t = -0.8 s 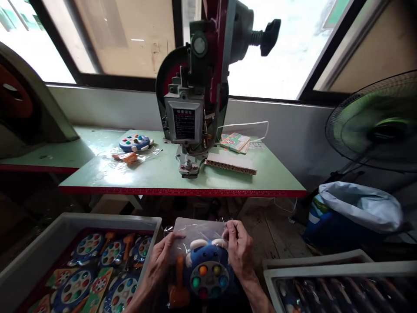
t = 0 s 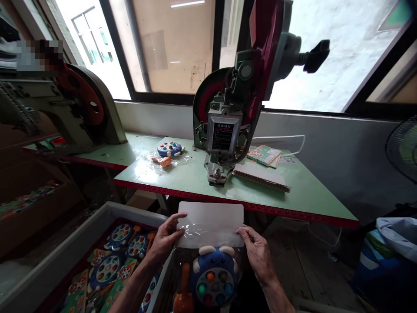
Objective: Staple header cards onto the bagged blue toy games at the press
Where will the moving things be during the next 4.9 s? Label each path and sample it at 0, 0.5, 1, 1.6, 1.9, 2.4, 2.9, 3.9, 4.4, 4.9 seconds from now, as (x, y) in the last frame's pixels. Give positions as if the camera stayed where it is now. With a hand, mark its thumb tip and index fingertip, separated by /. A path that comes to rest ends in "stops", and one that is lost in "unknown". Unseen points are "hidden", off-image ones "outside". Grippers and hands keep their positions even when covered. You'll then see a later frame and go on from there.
folding printed header card: (210, 223) (214, 221) (212, 218) (211, 230) (209, 229) (213, 223) (234, 178) (236, 168) (217, 166) (216, 165)
bagged blue toy with orange mallet: (212, 278) (212, 279) (212, 277) (212, 277) (211, 276) (213, 266) (229, 211) (233, 203) (217, 201) (217, 199)
left hand: (186, 227)/(186, 213) (186, 224)/(187, 226) (185, 222)/(186, 221) (183, 227)/(184, 226) (180, 231)/(185, 230) (186, 225)/(187, 223) (210, 174)/(204, 174) (212, 162)/(204, 163) (196, 162)/(188, 163) (205, 164)/(205, 170)
right hand: (240, 229)/(236, 234) (242, 229)/(242, 234) (241, 227)/(243, 234) (244, 232)/(244, 234) (242, 234)/(239, 231) (244, 228)/(246, 227) (261, 185)/(266, 185) (259, 171)/(264, 173) (241, 168)/(245, 169) (242, 168)/(242, 171)

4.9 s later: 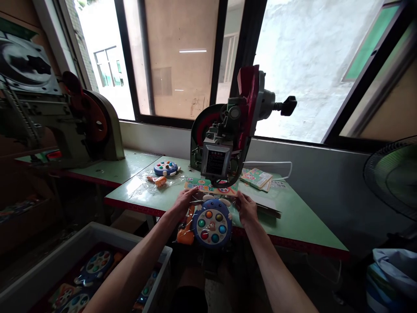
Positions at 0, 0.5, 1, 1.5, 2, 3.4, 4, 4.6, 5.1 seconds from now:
folding printed header card: (210, 188) (191, 187) (169, 196) (33, 263) hidden hidden hidden hidden hidden
bagged blue toy with orange mallet: (210, 224) (193, 225) (161, 244) outside hidden hidden hidden hidden hidden
folding printed header card: (255, 201) (255, 201) (255, 201) (255, 201) (255, 201) (250, 200) (255, 285) (240, 288) (255, 293)
left hand: (200, 187)/(199, 193) (182, 190)/(181, 194) (152, 200)/(154, 209) (14, 277)/(0, 299) unknown
right hand: (235, 192)/(235, 195) (214, 203)/(212, 207) (212, 217)/(212, 220) (215, 279)/(215, 284) (216, 293)/(217, 298) (267, 215)/(257, 209) (334, 294)/(329, 298) outside outside

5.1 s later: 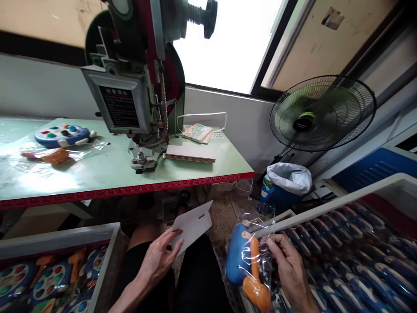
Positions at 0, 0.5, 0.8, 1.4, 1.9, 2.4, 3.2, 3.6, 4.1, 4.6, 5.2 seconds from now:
folding printed header card: (193, 226) (177, 220) (166, 215) (158, 225) (135, 226) (114, 227) (111, 224) (109, 221) (110, 221) (113, 232) (114, 225)
bagged blue toy with orange mallet: (247, 260) (190, 225) (173, 248) (167, 258) (154, 270) (131, 282) (137, 275) (134, 274) (134, 273) (136, 273) (137, 269)
right hand: (267, 240)/(263, 246) (173, 238)/(167, 235) (198, 214)/(199, 208) (194, 212)/(193, 219) (180, 218)/(178, 223) (165, 222)/(164, 226) (171, 214)/(173, 214) (169, 211)/(173, 216) (169, 211)/(175, 198) (172, 214)/(169, 215) (171, 211)/(174, 208)

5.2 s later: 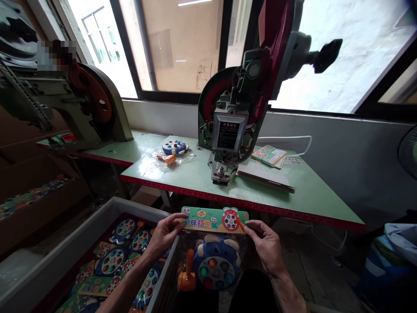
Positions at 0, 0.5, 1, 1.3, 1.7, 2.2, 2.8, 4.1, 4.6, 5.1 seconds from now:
folding printed header card: (214, 219) (236, 188) (239, 170) (239, 167) (221, 163) (214, 163) (201, 162) hidden hidden hidden
bagged blue toy with orange mallet: (214, 265) (231, 212) (235, 206) (235, 205) (221, 200) (215, 200) (202, 199) hidden hidden hidden
left hand: (187, 223)/(189, 218) (210, 185)/(208, 185) (216, 163)/(210, 163) (214, 162)/(208, 163) (201, 160)/(193, 162) (193, 161)/(186, 163) (180, 161)/(171, 164) unknown
right hand: (245, 226)/(246, 224) (265, 193)/(270, 194) (263, 174)/(269, 175) (262, 172)/(268, 174) (246, 167)/(252, 169) (239, 175)/(236, 177) (224, 176)/(222, 181) (217, 250)/(216, 247) (269, 173)/(276, 162) (272, 187)/(264, 183)

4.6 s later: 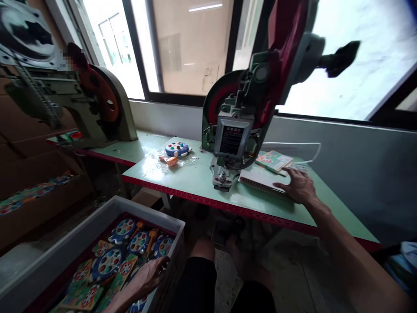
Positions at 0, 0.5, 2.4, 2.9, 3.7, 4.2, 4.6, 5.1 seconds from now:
folding printed header card: (266, 179) (263, 184) hidden hidden (302, 262) (265, 263) (258, 261) (236, 247)
bagged blue toy with orange mallet: hidden hidden hidden hidden outside (278, 299) (267, 305) (243, 289)
left hand: (163, 274)/(171, 266) (176, 264)/(185, 255) unknown
right hand: (274, 180)/(281, 169) (277, 196)/(268, 191) unknown

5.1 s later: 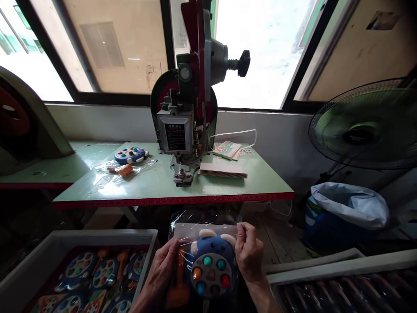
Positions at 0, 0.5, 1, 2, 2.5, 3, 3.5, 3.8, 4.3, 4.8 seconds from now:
folding printed header card: (204, 236) (178, 233) (184, 227) (183, 220) (181, 231) (180, 232) (185, 225) (193, 199) (198, 169) (198, 168)
bagged blue toy with orange mallet: (208, 269) (187, 281) (186, 283) (185, 280) (183, 283) (183, 282) (187, 273) (191, 227) (195, 204) (197, 202)
left hand: (178, 239)/(189, 240) (156, 239)/(162, 235) (156, 236)/(153, 224) (152, 228)/(153, 229) (148, 233)/(150, 222) (145, 240)/(154, 237) (154, 236)/(157, 232) (165, 205)/(161, 207) (174, 167)/(167, 168) (173, 166)/(167, 168)
right hand: (236, 226)/(236, 227) (213, 234)/(209, 237) (212, 231)/(212, 235) (213, 224)/(216, 223) (212, 228)/(210, 218) (211, 232)/(209, 229) (215, 227)/(215, 223) (222, 201)/(225, 197) (220, 172)/(224, 170) (219, 170)/(224, 168)

